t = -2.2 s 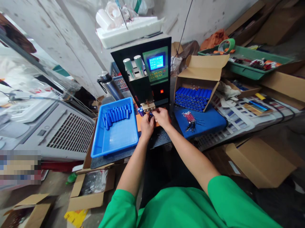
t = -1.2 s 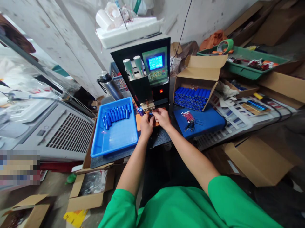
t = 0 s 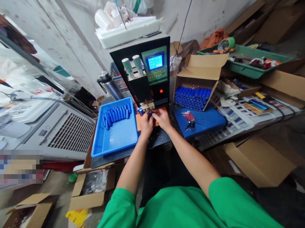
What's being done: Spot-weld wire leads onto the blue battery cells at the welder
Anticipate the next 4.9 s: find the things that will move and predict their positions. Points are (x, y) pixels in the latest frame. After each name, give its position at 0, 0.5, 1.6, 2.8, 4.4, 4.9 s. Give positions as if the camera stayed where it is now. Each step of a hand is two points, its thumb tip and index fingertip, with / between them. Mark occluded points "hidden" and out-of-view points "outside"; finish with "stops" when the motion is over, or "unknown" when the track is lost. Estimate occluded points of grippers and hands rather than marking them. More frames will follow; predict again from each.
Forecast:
left hand: (152, 115)/(152, 113) (152, 115)/(152, 113) (152, 115)/(153, 113) (155, 116)/(155, 114) (156, 115)/(155, 115) (165, 119)/(164, 116)
right hand: (152, 113)/(153, 113) (152, 113)/(153, 112) (152, 114)/(152, 113) (190, 90)/(189, 86) (186, 100)/(187, 102) (183, 99)/(183, 103)

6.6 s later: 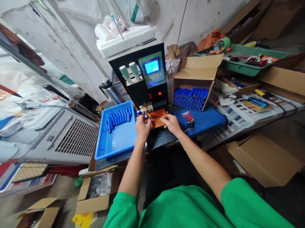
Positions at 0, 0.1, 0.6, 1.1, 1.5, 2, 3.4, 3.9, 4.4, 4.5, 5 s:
red and black wire lead: (162, 118) (160, 117) (152, 112) (152, 113) (152, 113) (152, 113) (157, 117) (153, 121) (155, 117) stops
right hand: (160, 118)/(162, 120) (160, 116)/(161, 118) (152, 112)/(153, 113) (151, 112)/(152, 114) (151, 111)/(152, 114) (151, 111)/(152, 114) (154, 112)/(157, 117) (152, 121)/(153, 121) (155, 116)/(156, 119) (156, 115)/(157, 118) (156, 113)/(159, 117)

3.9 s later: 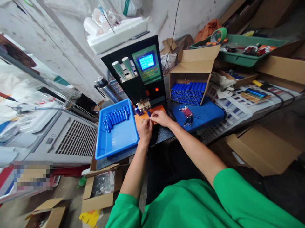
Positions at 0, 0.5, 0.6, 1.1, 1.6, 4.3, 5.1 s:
blue battery cell: (149, 114) (149, 114) (149, 114) (149, 118) (146, 114) (148, 116) (176, 96)
red and black wire lead: (151, 118) (153, 114) (154, 113) (154, 113) (153, 111) (151, 112) hidden
left hand: (151, 119)/(151, 120) (151, 121)/(151, 116) stops
right hand: (150, 118)/(151, 119) (153, 113)/(154, 115) (153, 112)/(155, 115) (154, 110)/(157, 114) (154, 110)/(156, 114) (150, 112)/(150, 114) (172, 96)/(170, 92)

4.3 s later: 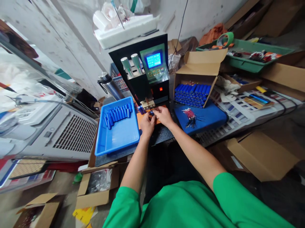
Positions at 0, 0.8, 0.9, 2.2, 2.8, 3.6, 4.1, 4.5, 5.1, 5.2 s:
blue battery cell: (151, 115) (180, 96) (179, 96) (173, 102) (170, 107) (163, 129) (162, 136) (163, 135) (164, 129) (169, 120)
red and black wire lead: (154, 111) hidden hidden hidden hidden (159, 127) (159, 135) (159, 134) (159, 128) (161, 122)
left hand: (154, 115)/(153, 114) (155, 114)/(153, 114) (155, 114)/(153, 114) (155, 115)/(153, 115) (155, 115)/(153, 114) (159, 129)/(160, 128) (157, 136)/(158, 136) (158, 136)/(157, 136) (158, 131)/(158, 127) (155, 128)/(155, 125)
right hand: (153, 111)/(153, 112) (176, 96)/(175, 92) (178, 96)/(176, 92) (171, 102)/(170, 98) (169, 108)/(167, 106) (163, 131)/(160, 131) (163, 137)/(161, 137) (163, 138)/(161, 137) (165, 130)/(163, 128) (168, 121)/(166, 119)

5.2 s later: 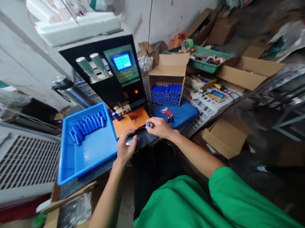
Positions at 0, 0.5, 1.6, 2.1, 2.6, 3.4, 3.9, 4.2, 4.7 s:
blue battery cell: (149, 125) (161, 86) hidden hidden hidden hidden hidden hidden hidden
red and black wire lead: hidden hidden hidden hidden (166, 103) (164, 107) (158, 119) (160, 117) (148, 120)
left hand: (135, 136)/(135, 132) (140, 135)/(140, 136) (141, 134)/(140, 135) (141, 134)/(141, 135) (143, 136)/(142, 135) (143, 136)/(143, 135) (158, 125)/(154, 121) (152, 130)/(152, 128) (145, 128)/(145, 129)
right hand: (148, 125)/(146, 125) (160, 91)/(158, 88) (161, 109)/(160, 109) (163, 99)/(163, 101) (166, 98)/(166, 100) (162, 105)/(164, 106) (155, 114)/(158, 115) (158, 110)/(160, 113) (146, 115)/(148, 118)

